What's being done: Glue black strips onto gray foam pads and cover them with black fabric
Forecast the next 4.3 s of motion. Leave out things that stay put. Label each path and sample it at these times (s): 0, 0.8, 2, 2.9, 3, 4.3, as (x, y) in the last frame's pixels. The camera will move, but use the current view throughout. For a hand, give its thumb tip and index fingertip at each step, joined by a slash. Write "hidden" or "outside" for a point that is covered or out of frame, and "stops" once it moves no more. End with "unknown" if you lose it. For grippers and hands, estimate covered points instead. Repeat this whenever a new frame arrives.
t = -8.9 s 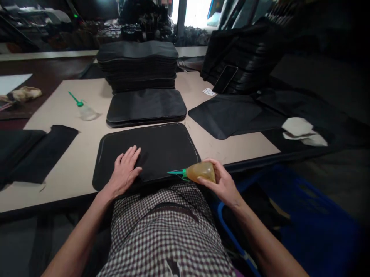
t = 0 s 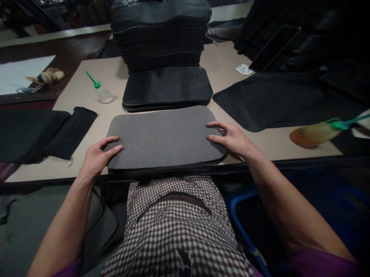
left hand: (122, 147)/(118, 139) (124, 152)/(121, 144) (125, 154)/(122, 145) (126, 154)/(123, 143) (126, 154)/(122, 142) (117, 149)/(113, 137)
right hand: (208, 137)/(207, 126) (207, 136)/(207, 126) (205, 138)/(206, 128) (210, 138)/(210, 128) (212, 138)/(211, 127) (198, 150)/(194, 147)

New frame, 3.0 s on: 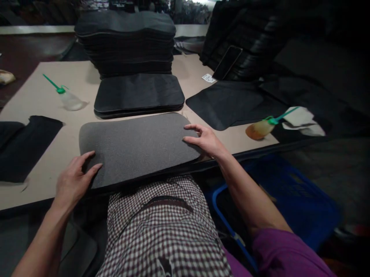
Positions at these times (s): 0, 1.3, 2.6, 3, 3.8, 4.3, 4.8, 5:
left hand: (100, 164)/(95, 152) (88, 160)/(83, 148) (93, 163)/(85, 150) (109, 165)/(104, 147) (121, 149)/(120, 133) (124, 150)/(125, 136) stops
right hand: (185, 139)/(184, 129) (175, 152)/(172, 149) (175, 151)/(171, 148) (175, 150)/(170, 148) (180, 148)/(170, 147) (182, 148)/(174, 148) (142, 131)/(139, 130) (140, 128)/(139, 128)

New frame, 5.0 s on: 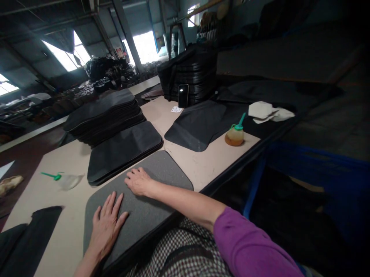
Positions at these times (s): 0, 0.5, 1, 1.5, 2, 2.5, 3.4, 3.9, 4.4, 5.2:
gray foam pad: (138, 203) (138, 202) (147, 195) (145, 199) (138, 204) (136, 206) (135, 205) (135, 204) (136, 202) (141, 196)
left hand: (123, 212)/(122, 196) (123, 211)/(121, 195) (114, 214)/(111, 197) (78, 219)/(84, 212) (99, 208)/(95, 197) (110, 210)/(107, 195) (108, 211)/(106, 196) (109, 209)/(106, 196) (109, 209)/(106, 196) (104, 218)/(102, 208)
right hand: (129, 184)/(129, 183) (171, 162)/(172, 159) (168, 164)/(169, 160) (168, 165)/(170, 161) (171, 158)/(170, 157) (160, 163)/(158, 159) (153, 170)/(158, 157) (134, 214)/(136, 191) (174, 189)/(173, 172) (156, 188)/(150, 179)

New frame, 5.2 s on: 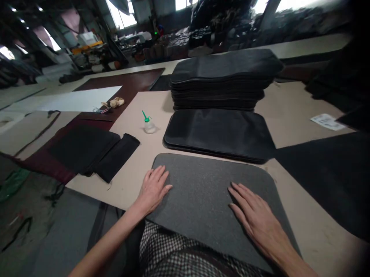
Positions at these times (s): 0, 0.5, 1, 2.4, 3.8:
gray foam pad: (211, 200) (207, 198) (206, 198) (203, 199) (207, 206)
left hand: (169, 185)/(168, 173) (173, 194)/(171, 181) (171, 196)/(170, 185) (149, 171)/(150, 163) (155, 191)/(160, 191)

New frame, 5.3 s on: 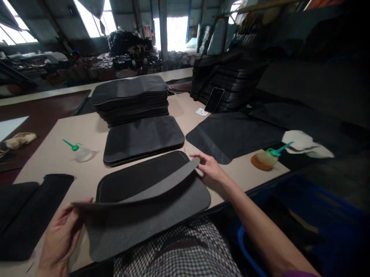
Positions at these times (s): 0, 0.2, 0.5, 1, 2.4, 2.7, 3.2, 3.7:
gray foam pad: (150, 209) (148, 200) (152, 197) (153, 197) (148, 202) (150, 196) (150, 197) (162, 191)
left hand: (82, 208)/(79, 204) (96, 194)/(88, 187) (105, 193)/(92, 186) (103, 191)/(90, 186) (110, 191)/(100, 180) (132, 197)/(128, 181) (132, 197)/(128, 182) (141, 202)/(132, 182)
right hand: (193, 162)/(190, 157) (188, 160)/(187, 157) (187, 161)/(187, 157) (189, 161)/(188, 157) (173, 168)/(171, 156) (142, 193)/(144, 176) (177, 168)/(179, 157) (178, 169)/(182, 156)

